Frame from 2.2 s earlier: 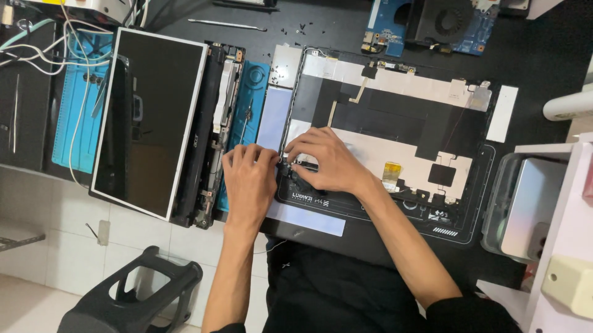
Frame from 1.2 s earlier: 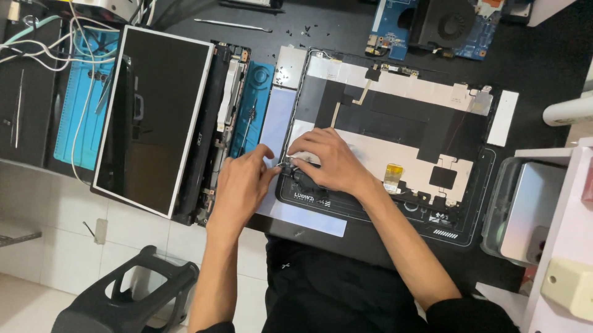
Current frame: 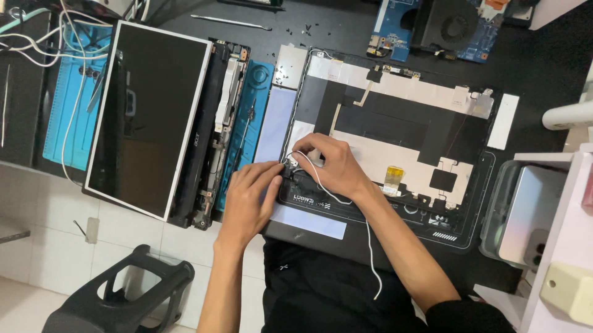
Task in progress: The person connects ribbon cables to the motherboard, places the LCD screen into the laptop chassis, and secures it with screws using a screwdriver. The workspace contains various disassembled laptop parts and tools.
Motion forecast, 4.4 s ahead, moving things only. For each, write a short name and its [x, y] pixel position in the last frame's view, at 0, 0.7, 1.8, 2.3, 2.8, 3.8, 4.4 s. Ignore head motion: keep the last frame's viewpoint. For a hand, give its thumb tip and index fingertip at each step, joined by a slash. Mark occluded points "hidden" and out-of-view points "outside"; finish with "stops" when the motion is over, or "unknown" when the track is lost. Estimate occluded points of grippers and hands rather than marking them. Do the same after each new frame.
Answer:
thin white antenna wire: [357, 207] [348, 206] [356, 216] [360, 211] [362, 211] [366, 209] [326, 231]
left hand: [278, 179]/[280, 166] [279, 179]/[281, 163] [270, 188]/[283, 163] [268, 181]/[287, 162] [263, 183]/[278, 160] [266, 190]/[287, 166] [268, 190]/[289, 165]
right hand: [295, 158]/[297, 150] [288, 163]/[289, 157] [299, 172]/[296, 164] [302, 173]/[299, 167] [301, 175]/[299, 167] [308, 179]/[310, 172] [306, 193]/[306, 184]

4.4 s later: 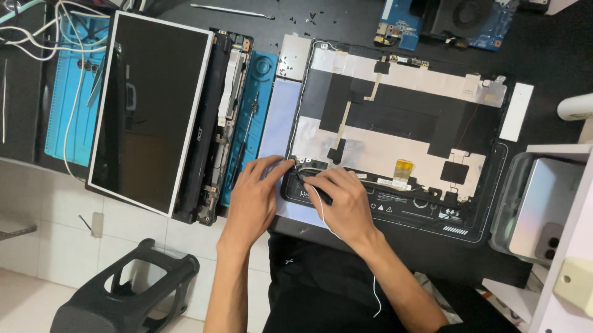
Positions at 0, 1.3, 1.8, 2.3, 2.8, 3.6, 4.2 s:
thin white antenna wire: [329, 227] [337, 260] [334, 262] [330, 249] [329, 250] [351, 262] [351, 262]
left hand: [269, 186]/[290, 160] [298, 160]/[300, 157] [289, 162]/[285, 154] [287, 162]/[281, 162] [285, 170]/[291, 161] [383, 193]/[388, 184] [385, 188]/[385, 184]
right hand: [308, 188]/[307, 179] [319, 219]/[316, 212] [333, 219]/[320, 212] [314, 178]/[310, 168] [315, 179]/[304, 167] [432, 207]/[434, 198] [437, 202]/[440, 198]

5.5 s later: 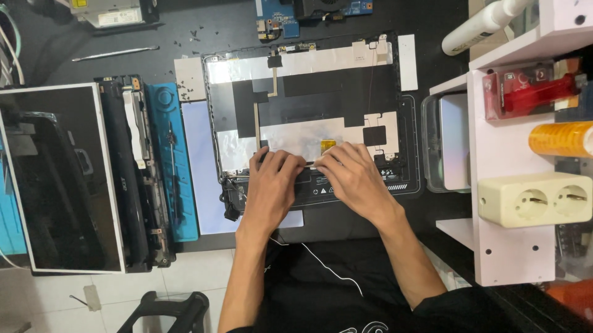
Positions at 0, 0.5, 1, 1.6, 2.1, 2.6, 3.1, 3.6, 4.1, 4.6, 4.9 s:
left hand: [296, 169]/[301, 164] [286, 181]/[304, 166] [283, 181]/[301, 164] [285, 183]/[304, 165] [290, 175]/[297, 167] [296, 170]/[294, 164] [262, 162]/[268, 156] [261, 179]/[262, 171] [253, 179]/[261, 171] [252, 181]/[263, 169] [258, 173]/[260, 169]
right hand: [321, 170]/[320, 163] [327, 176]/[314, 167] [321, 174]/[316, 167] [321, 172]/[316, 165] [313, 173]/[314, 167] [314, 174]/[313, 158] [312, 170]/[308, 165] [278, 176]/[280, 171] stops

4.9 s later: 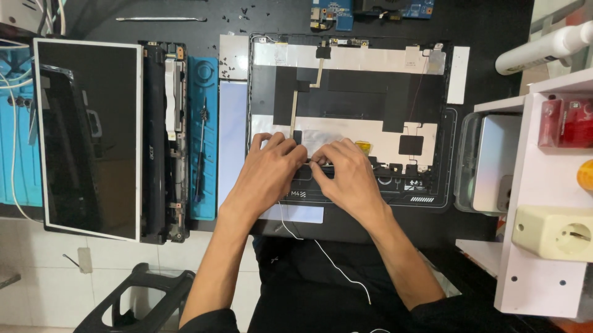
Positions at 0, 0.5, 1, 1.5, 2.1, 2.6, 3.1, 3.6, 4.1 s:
left hand: [295, 164]/[298, 159] [288, 166]/[298, 160] [290, 161]/[300, 147] [299, 161]/[302, 147] [293, 160]/[303, 143] [271, 165]/[272, 159] [261, 164]/[260, 161] stops
right hand: [314, 166]/[318, 162] [315, 165]/[319, 159] [314, 165]/[317, 160] [316, 167]/[317, 162] [314, 168]/[315, 159] [304, 167]/[303, 161] [284, 171]/[286, 161] stops

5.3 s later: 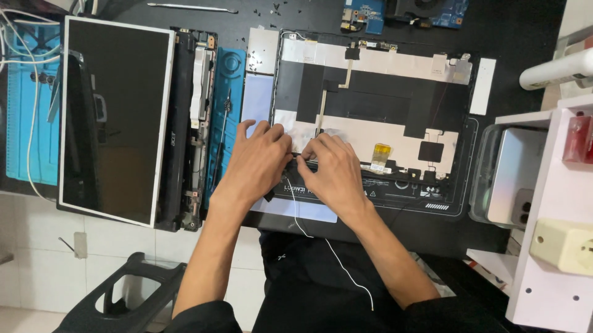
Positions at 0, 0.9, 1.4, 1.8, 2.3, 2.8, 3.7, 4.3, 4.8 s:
thin white antenna wire: [325, 239] [325, 239] [325, 239] [325, 239] [325, 239] [316, 243] stops
left hand: [286, 155]/[284, 149] [245, 146]/[250, 141] [269, 178]/[262, 158] [258, 175]/[260, 162] [275, 176]/[274, 168] [284, 178]/[282, 170] [283, 172]/[276, 157] stops
right hand: [300, 159]/[309, 158] [304, 158]/[308, 157] [294, 168]/[285, 157] [306, 172]/[284, 157] [305, 173]/[281, 156] [304, 172]/[282, 155] [309, 175]/[291, 158] [311, 176]/[289, 159] [314, 179]/[290, 156]

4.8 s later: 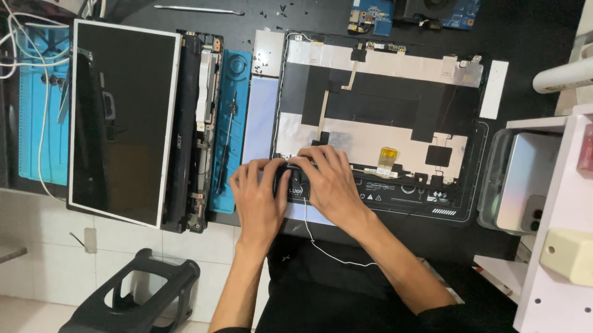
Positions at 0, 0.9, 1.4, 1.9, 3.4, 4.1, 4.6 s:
LCD screen panel: [123, 123] [123, 123] [123, 123] [123, 123] [123, 123] [119, 140] [102, 148]
left hand: [287, 173]/[282, 160] [283, 171]/[280, 162] [285, 157]/[273, 137] [288, 148]/[271, 126] [142, 222]/[109, 216] [137, 229]/[116, 228] [115, 243]/[87, 250]
right hand: [317, 181]/[293, 158] [315, 180]/[295, 165] [465, 165]/[490, 141] [439, 163]/[467, 138] [255, 103]/[255, 87] [171, 67]/[155, 29] [173, 69]/[158, 24]

